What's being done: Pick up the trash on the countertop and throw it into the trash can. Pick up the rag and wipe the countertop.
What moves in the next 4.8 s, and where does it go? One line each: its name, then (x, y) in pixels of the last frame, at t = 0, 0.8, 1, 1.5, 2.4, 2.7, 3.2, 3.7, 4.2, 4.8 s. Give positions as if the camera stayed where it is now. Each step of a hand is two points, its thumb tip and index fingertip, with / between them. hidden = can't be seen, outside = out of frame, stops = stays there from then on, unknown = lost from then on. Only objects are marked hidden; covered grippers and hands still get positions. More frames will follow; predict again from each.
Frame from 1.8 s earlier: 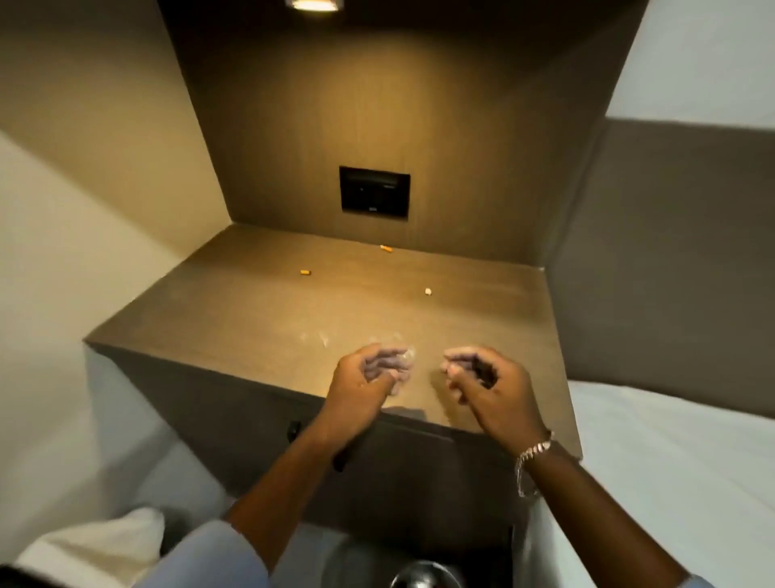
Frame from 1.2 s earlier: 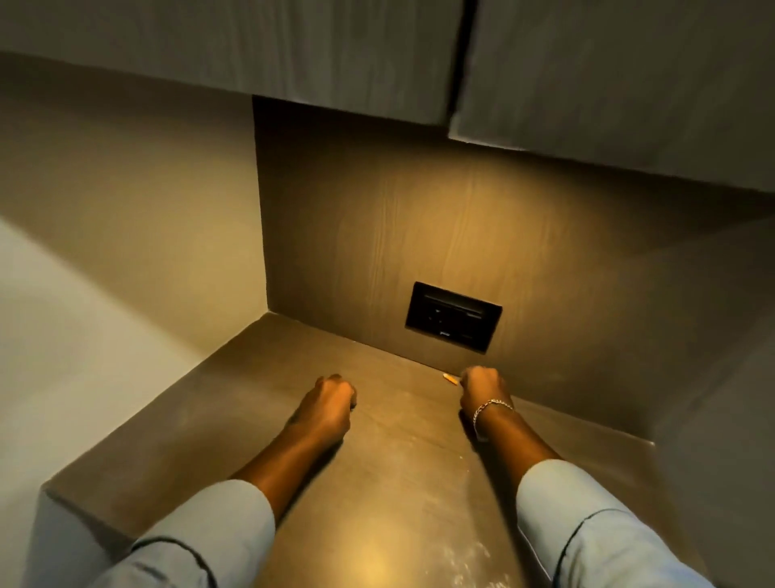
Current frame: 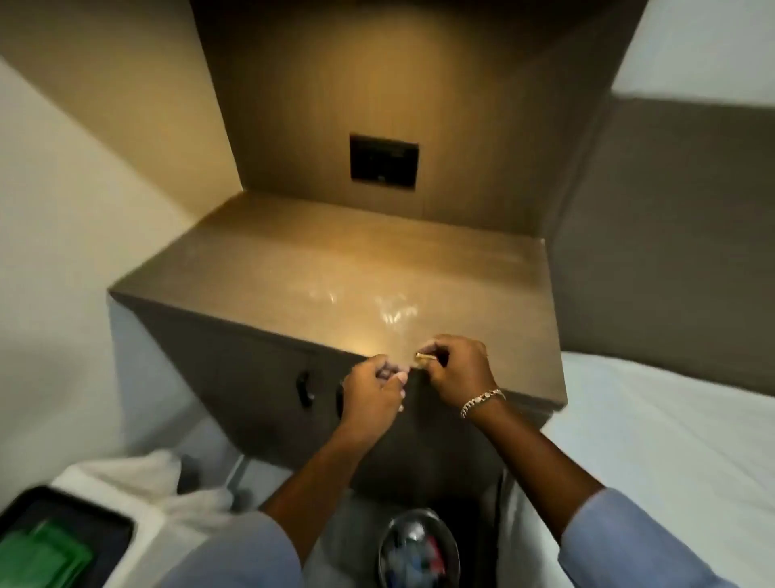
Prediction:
folded green rag: (42, 559) (42, 559) (42, 559) (29, 576) (411, 570) (445, 570) (434, 551) (425, 249) (368, 378) (308, 267)
metal mesh trash can: (419, 552) (419, 552) (419, 552) (419, 552) (419, 552) (413, 555) (393, 550) (358, 476) (365, 466) (365, 461)
left hand: (398, 376)/(403, 378) (310, 567)/(329, 557) (118, 587)/(140, 563) outside (381, 556)/(382, 556) (397, 559)/(383, 563) (366, 568)/(353, 547) (332, 490)/(321, 470) (330, 478)/(312, 454) (329, 485)/(320, 458)
right hand: (426, 360)/(422, 358) outside/(420, 572) (252, 566)/(253, 542) outside/(41, 557) (409, 579)/(411, 553) (440, 571)/(448, 557) (434, 556)/(436, 532) (436, 273)/(429, 240) (377, 452)/(351, 397) (328, 279)/(302, 259)

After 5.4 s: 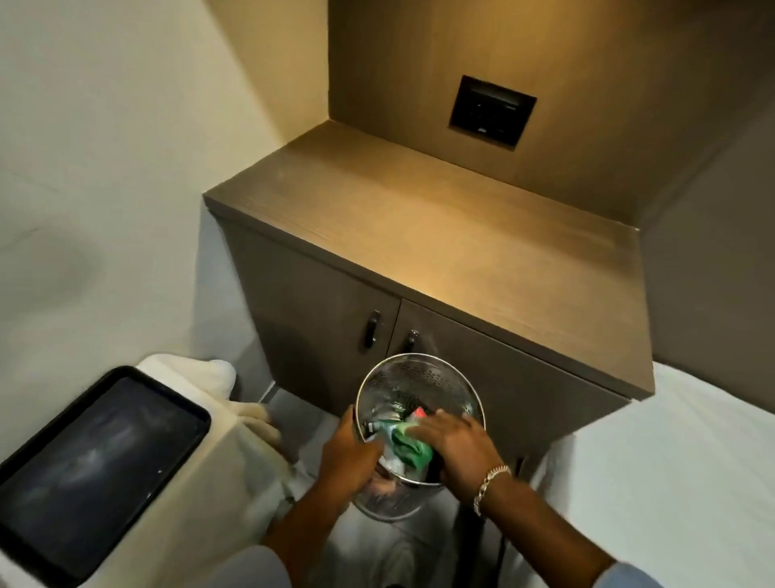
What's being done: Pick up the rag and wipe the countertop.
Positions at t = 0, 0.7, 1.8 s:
folded green rag: (409, 445) (432, 507) (107, 475)
metal mesh trash can: (419, 422) (413, 497) (329, 522)
left hand: (394, 445)/(381, 410) (385, 521)/(382, 481) (81, 509)/(56, 479)
right hand: (431, 459)/(403, 419) (443, 525)/(441, 502) (138, 469)/(141, 445)

